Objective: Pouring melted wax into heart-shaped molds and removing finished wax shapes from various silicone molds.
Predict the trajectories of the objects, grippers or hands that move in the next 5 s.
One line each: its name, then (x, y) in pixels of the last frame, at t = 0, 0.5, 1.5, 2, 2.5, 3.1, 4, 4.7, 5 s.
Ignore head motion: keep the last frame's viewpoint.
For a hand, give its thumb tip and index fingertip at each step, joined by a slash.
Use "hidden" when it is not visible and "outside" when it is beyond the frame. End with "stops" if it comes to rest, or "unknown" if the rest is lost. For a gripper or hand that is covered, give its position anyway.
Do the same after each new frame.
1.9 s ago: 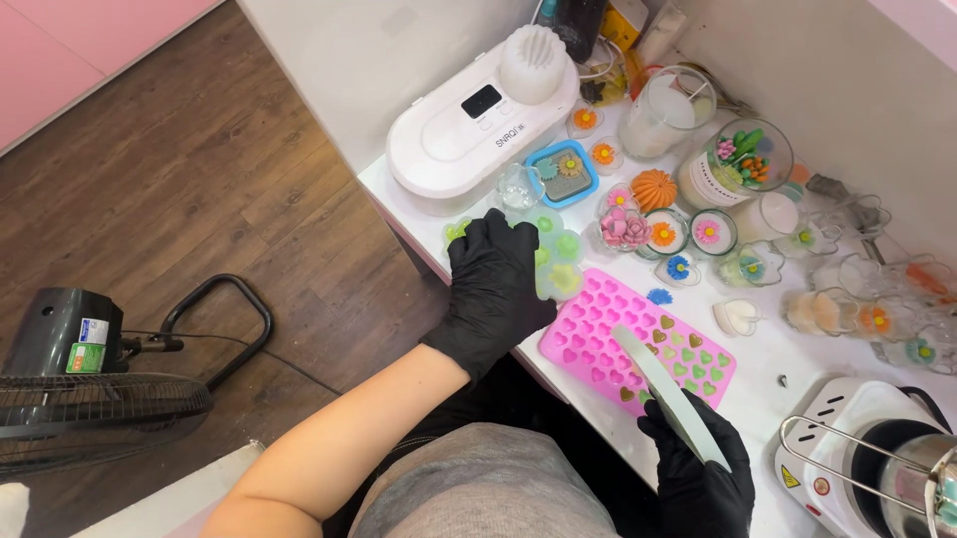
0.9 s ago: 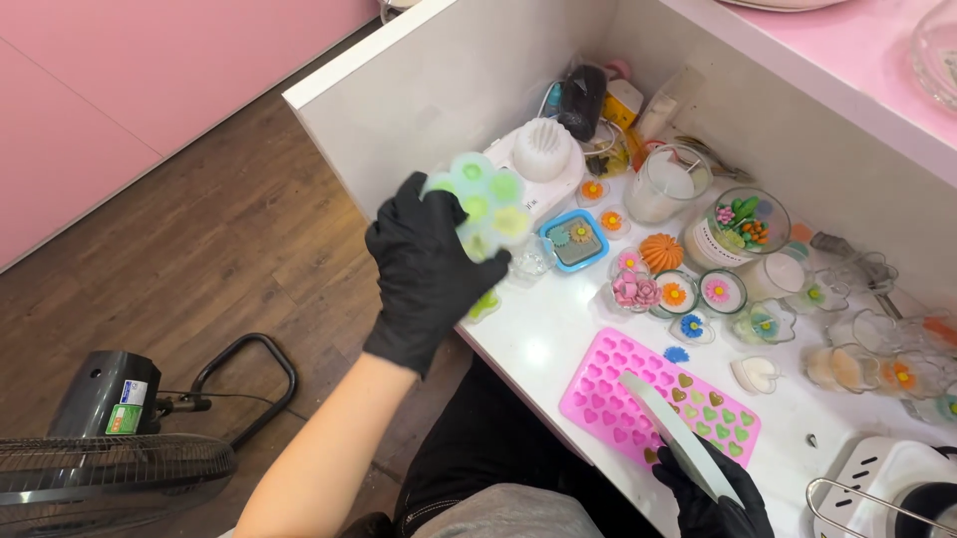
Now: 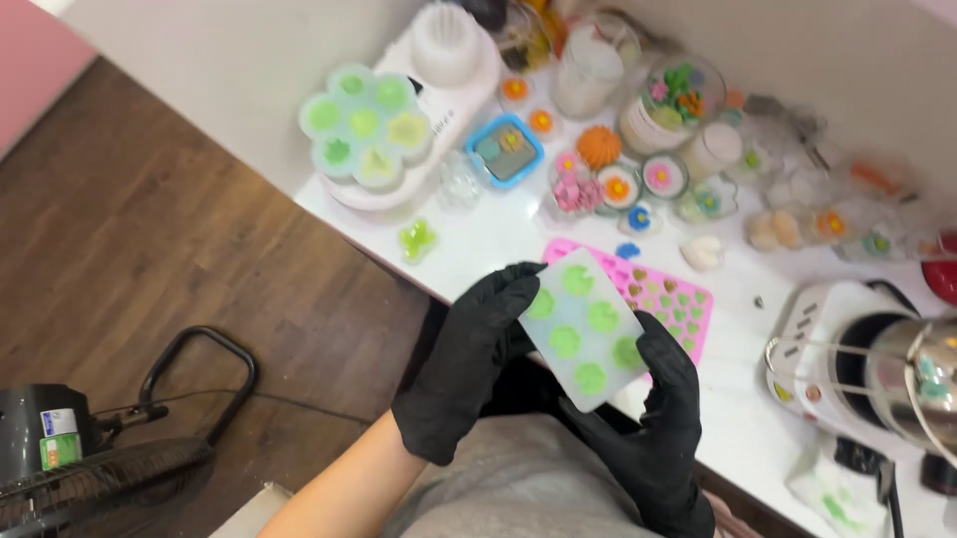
rectangular six-cavity silicone mold: (583, 329) (594, 333) (587, 313) (570, 315) (571, 317) (520, 331) (512, 337) (497, 322) (487, 306)
green wax flower: (577, 279) (610, 299) (620, 274) (648, 266) (668, 244) (573, 234) (597, 260) (517, 176) (487, 184)
green wax flower: (603, 317) (620, 331) (598, 314) (588, 306) (584, 302) (530, 326) (524, 323) (514, 318) (503, 298)
green wax flower: (628, 353) hidden hidden (609, 332) (616, 328) (545, 361) (533, 365) (528, 355) (523, 330)
green wax flower: (589, 378) (599, 375) (595, 352) (581, 356) (591, 359) (512, 369) (494, 374) (492, 365) (489, 347)
green wax flower: (564, 341) (584, 350) (582, 333) (556, 331) (556, 332) (498, 334) (487, 334) (477, 328) (470, 315)
green wax flower: (540, 305) (550, 305) (568, 306) (532, 302) (527, 306) (488, 298) (484, 294) (463, 290) (450, 282)
left hand: (523, 294)/(544, 275) (585, 299)/(592, 300) (570, 277)/(581, 293) (525, 274)/(538, 272) (532, 285)/(545, 274) (499, 292)/(529, 290) (494, 308)/(513, 295) (482, 294)/(496, 286) (465, 283)/(480, 268)
right hand: (567, 403)/(648, 340) (619, 357)/(649, 325) (607, 296)/(623, 264) (659, 273)/(646, 253) (671, 256)/(671, 234) (567, 262)/(575, 218) (599, 292)/(607, 236) (518, 200)/(520, 167) (498, 190)/(493, 172)

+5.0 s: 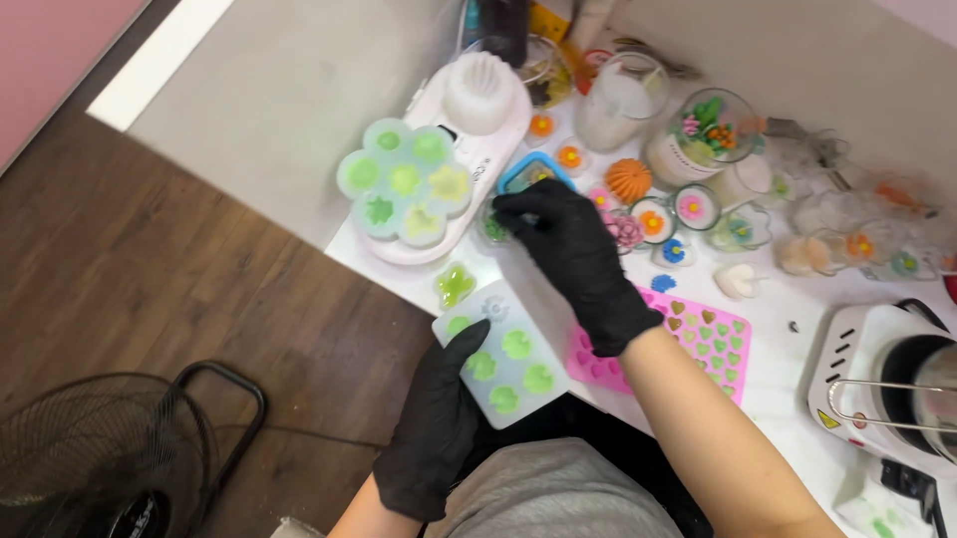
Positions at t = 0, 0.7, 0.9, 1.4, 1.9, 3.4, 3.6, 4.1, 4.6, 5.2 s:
rectangular six-cavity silicone mold: (499, 354) (496, 315) (498, 315) (484, 338) (473, 323) (442, 298) (453, 297) (473, 285) (469, 288) (448, 296)
green wax flower: (496, 226) (475, 231) (475, 231) (475, 231) hidden hidden hidden hidden hidden hidden
green wax flower: (516, 345) (526, 299) (534, 288) (496, 227) (479, 221) (479, 221) hidden hidden hidden hidden
green wax flower: (538, 380) (532, 364) (530, 359) (526, 347) (516, 329) (499, 218) (475, 219) stops
green wax flower: (504, 399) (516, 360) (515, 359) (496, 382) (487, 365) (466, 334) (476, 334) (504, 316) (525, 305) (526, 258)
green wax flower: (481, 365) (499, 335) (498, 333) (477, 358) (463, 342) (438, 319) (447, 316) (473, 307) (491, 312) (454, 319)
green wax flower: (459, 329) (463, 303) (461, 303) (442, 334) (425, 318) (402, 313) (408, 310) (431, 304) (447, 318) (412, 324)
left hand: (476, 332)/(489, 311) (488, 309)/(490, 277) (482, 308)/(486, 273) (459, 340)/(468, 306) (438, 323)/(456, 290) (441, 322)/(431, 283) (446, 322)/(444, 286) (482, 319)/(474, 275) (502, 323)/(479, 287) (468, 329)/(457, 300)
right hand: (505, 228)/(500, 210) (519, 330)/(526, 269) (531, 311)/(530, 268) (500, 229)/(498, 206) (519, 207)/(514, 179) (518, 212)/(519, 178) (487, 211)/(485, 181) (524, 353)/(524, 281) (529, 327)/(531, 273) (548, 253)/(547, 216)

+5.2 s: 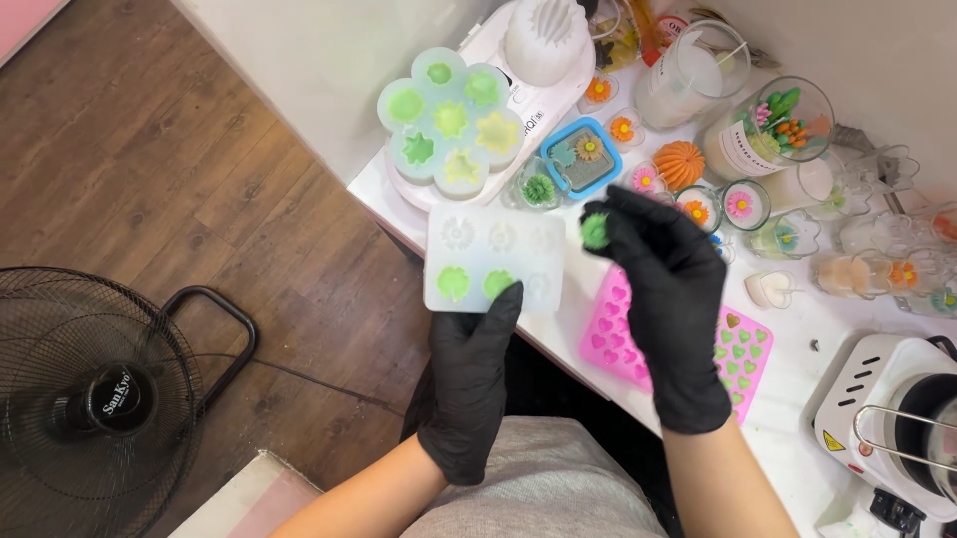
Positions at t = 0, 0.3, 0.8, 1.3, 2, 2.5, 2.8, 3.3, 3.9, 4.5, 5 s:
rectangular six-cavity silicone mold: (495, 260) (515, 299) (516, 285) (544, 274) (557, 271) (563, 292) (553, 306) (558, 327) (555, 335) (554, 338) (686, 479)
green wax flower: (595, 230) (537, 187) (538, 194) (538, 194) (538, 194) (538, 194) hidden hidden hidden hidden hidden
green wax flower: (498, 284) (515, 322) (511, 310) (549, 300) (583, 302) (602, 255) (540, 195) (540, 201) (540, 201) hidden hidden
green wax flower: (453, 282) (475, 311) (471, 296) (517, 268) (568, 258) (533, 263) (522, 274) (550, 281) (577, 265) (520, 192) (520, 192)
left hand: (512, 297)/(502, 266) (529, 338)/(518, 298) (527, 331)/(525, 300) (545, 322)/(537, 283) (554, 318)/(562, 294) (532, 318)/(543, 299) (515, 328)/(527, 305) (532, 332)/(542, 295) (523, 334)/(526, 299) (524, 355)/(533, 322) (598, 314)/(590, 281)
right hand: (608, 232)/(612, 194) (549, 184)/(550, 158) (560, 188)/(554, 163) (607, 281)/(607, 247) (581, 336)/(599, 274) (604, 267)/(597, 240) (550, 190)/(553, 169) (556, 327)/(557, 268) (578, 286)/(568, 256) (605, 321)/(592, 290) (716, 499)/(703, 479)

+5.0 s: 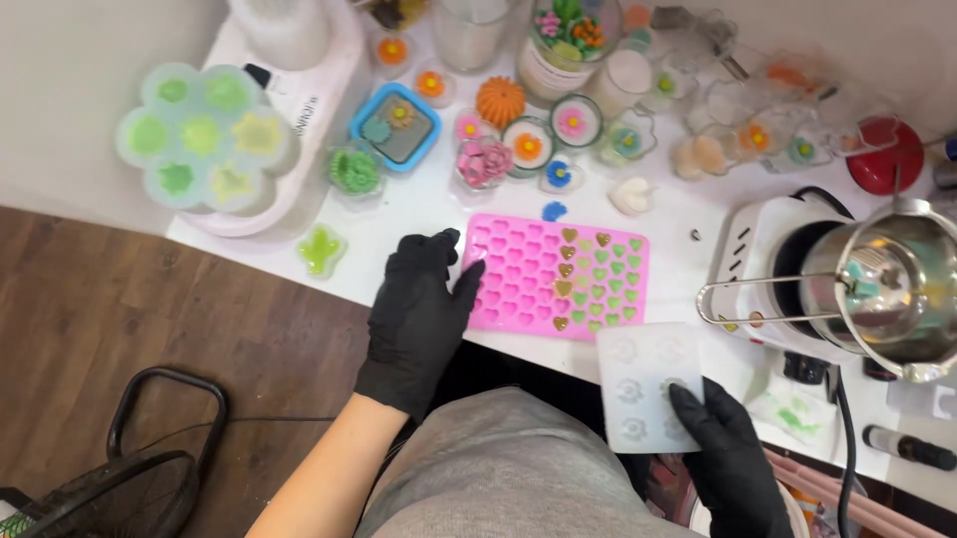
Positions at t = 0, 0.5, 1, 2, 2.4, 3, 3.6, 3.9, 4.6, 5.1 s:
rectangular six-cavity silicone mold: (652, 387) (712, 403) (708, 417) (717, 392) stops
blue wax flower: (553, 211) (553, 211) (553, 211) (553, 211) (553, 211) (553, 211) (553, 211) (562, 230) (584, 278) (627, 330)
left hand: (477, 271)/(458, 241) (478, 259)/(462, 243) (515, 285)/(503, 257) (692, 421)/(698, 395) (692, 431)/(700, 399) (647, 373)/(674, 347) (556, 238)/(558, 217) (564, 226)/(545, 231) (595, 291)/(582, 291) (579, 264)/(573, 234)
right hand: (677, 397)/(666, 382) (735, 413)/(733, 384) (727, 414)/(722, 375) (778, 383)/(809, 370) (777, 387)/(808, 382) (780, 388)/(814, 383) (806, 426)/(834, 405) (839, 456)/(853, 442) (613, 284)/(573, 254) (656, 321)/(617, 300)

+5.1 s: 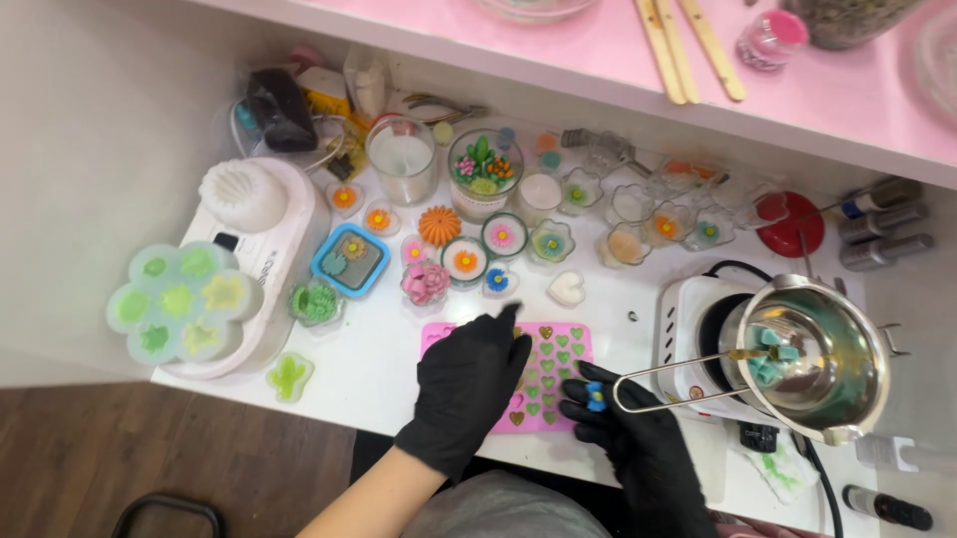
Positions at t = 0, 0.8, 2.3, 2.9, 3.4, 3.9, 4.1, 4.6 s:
blue wax flower: (595, 396) (618, 396) (621, 410) (624, 394) (600, 369) (634, 339) (634, 339) (639, 347)
blue wax flower: (496, 279) (496, 279) (517, 278) (530, 277) (597, 368) (631, 331) (630, 330) (636, 339)
left hand: (529, 344)/(522, 317) (498, 295)/(500, 298) (519, 283)/(504, 272) (534, 287)/(520, 274) (599, 405)/(588, 357) (441, 318)/(417, 266) (446, 309)/(429, 257) (367, 238)/(373, 216)
right hand: (615, 387)/(583, 367) (632, 393)/(604, 376) (639, 400)/(604, 386) (637, 392)/(611, 373) (619, 367)/(591, 347) (648, 333)/(625, 312) (648, 330)/(625, 310) (652, 340)/(630, 318)

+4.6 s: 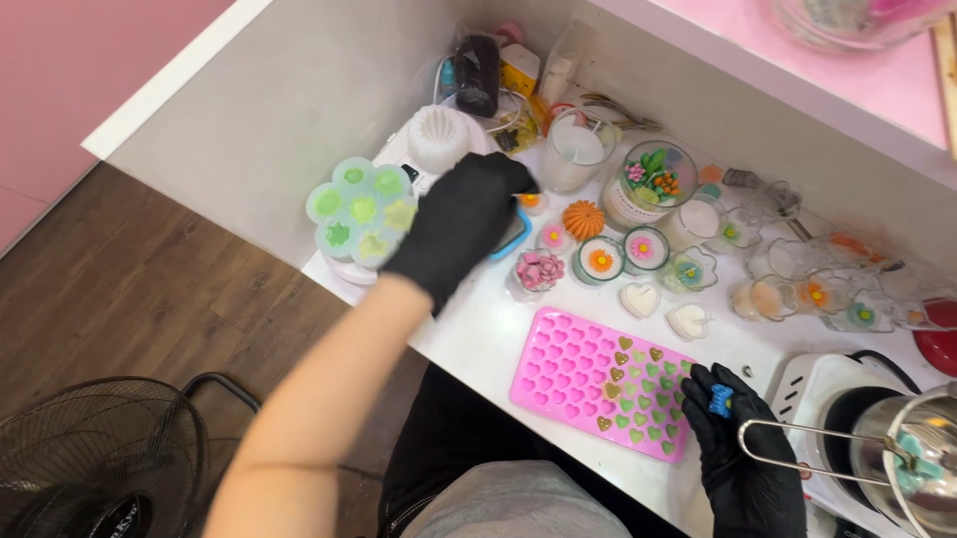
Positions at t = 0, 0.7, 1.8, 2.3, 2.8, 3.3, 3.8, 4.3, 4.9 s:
blue wax flower: (721, 403) (718, 411) (716, 416) (715, 422) (715, 421) (719, 426) (715, 430) (707, 451) (726, 479)
blue wax flower: (722, 395) (720, 404) (718, 410) (717, 416) (717, 415) (720, 418) (716, 422) (710, 446) (729, 475)
teal wax flower: hidden hidden hidden hidden hidden hidden (536, 215) (812, 343) (950, 452)
left hand: (513, 206)/(527, 187) (504, 194)/(505, 180) (504, 203)/(523, 200) (470, 234)/(507, 211) (473, 246)/(517, 221) (489, 250)/(529, 226) (519, 224)/(536, 206) (776, 345)/(818, 323) (853, 348)/(922, 324)
right hand: (744, 400)/(719, 372) (743, 409)/(717, 382) (745, 414)/(716, 388) (744, 421)/(716, 394) (741, 420)/(713, 393) (747, 420)/(716, 395) (742, 422)/(711, 398) (725, 466)/(698, 428) (753, 487)/(707, 445)

